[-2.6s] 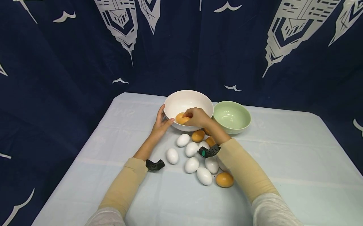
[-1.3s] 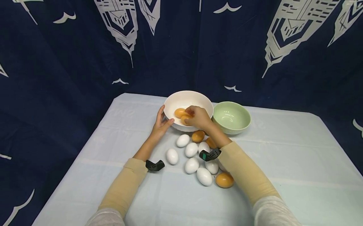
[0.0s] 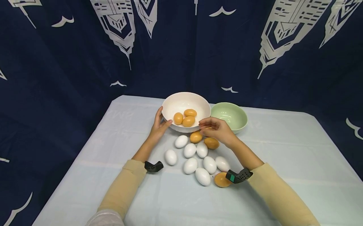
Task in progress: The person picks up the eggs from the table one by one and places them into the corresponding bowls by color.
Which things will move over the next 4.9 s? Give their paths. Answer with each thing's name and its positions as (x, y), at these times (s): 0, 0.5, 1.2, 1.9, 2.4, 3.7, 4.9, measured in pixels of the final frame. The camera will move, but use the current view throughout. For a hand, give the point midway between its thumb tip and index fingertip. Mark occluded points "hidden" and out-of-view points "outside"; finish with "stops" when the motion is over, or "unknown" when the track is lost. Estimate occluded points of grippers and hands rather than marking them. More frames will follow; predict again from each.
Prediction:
brown egg: (222, 180) (222, 180) (222, 180) (222, 180) (224, 181) (224, 167) (207, 140)
right hand: (204, 127) (210, 141) (221, 164) (225, 177) (225, 182) (225, 168) (209, 140)

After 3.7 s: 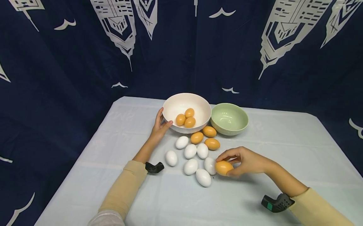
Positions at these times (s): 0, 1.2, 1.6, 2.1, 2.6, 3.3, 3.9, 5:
brown egg: (224, 168) (207, 141) (203, 133) (195, 123) (189, 118) (182, 121) stops
right hand: (226, 168) (209, 140) (206, 133) (198, 123) (191, 117) (185, 120) (186, 124) (186, 120)

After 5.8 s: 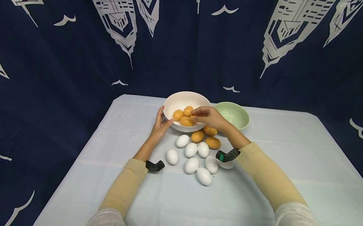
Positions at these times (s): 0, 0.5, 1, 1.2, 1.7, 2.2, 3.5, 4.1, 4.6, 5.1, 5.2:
brown egg: (213, 143) (213, 143) (213, 143) (213, 143) (213, 143) (213, 144) (214, 140) (213, 131) (211, 122) (207, 113) (205, 113)
right hand: (197, 116) (205, 118) (211, 123) (213, 126) (216, 133) (218, 140) (217, 139) (217, 129) (215, 120) (210, 112) (209, 111)

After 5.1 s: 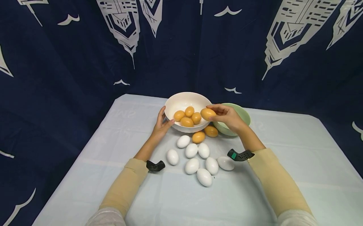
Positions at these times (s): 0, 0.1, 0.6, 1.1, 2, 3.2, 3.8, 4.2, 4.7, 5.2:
brown egg: (208, 114) (207, 114) (199, 111) (192, 111) (190, 115) (191, 120) stops
right hand: (212, 113) (210, 112) (202, 110) (196, 109) (192, 114) (192, 120) (192, 112) (196, 112) (202, 116) (208, 120)

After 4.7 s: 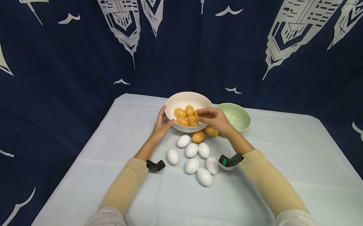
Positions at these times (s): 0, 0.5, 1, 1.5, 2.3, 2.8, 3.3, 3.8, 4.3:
right hand: (202, 116) (209, 120) (216, 124) (217, 130) (214, 132) (214, 132) (211, 131) (214, 131) (217, 125)

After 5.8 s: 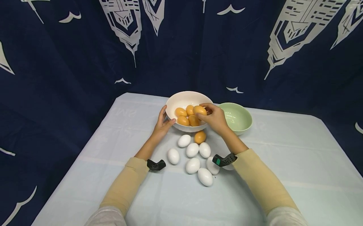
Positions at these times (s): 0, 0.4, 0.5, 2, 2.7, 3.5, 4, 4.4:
brown egg: (200, 112) (195, 111) (193, 111) (188, 117) stops
right hand: (202, 110) (197, 109) (195, 109) (191, 116) (192, 113) (195, 114) (204, 115) (211, 119)

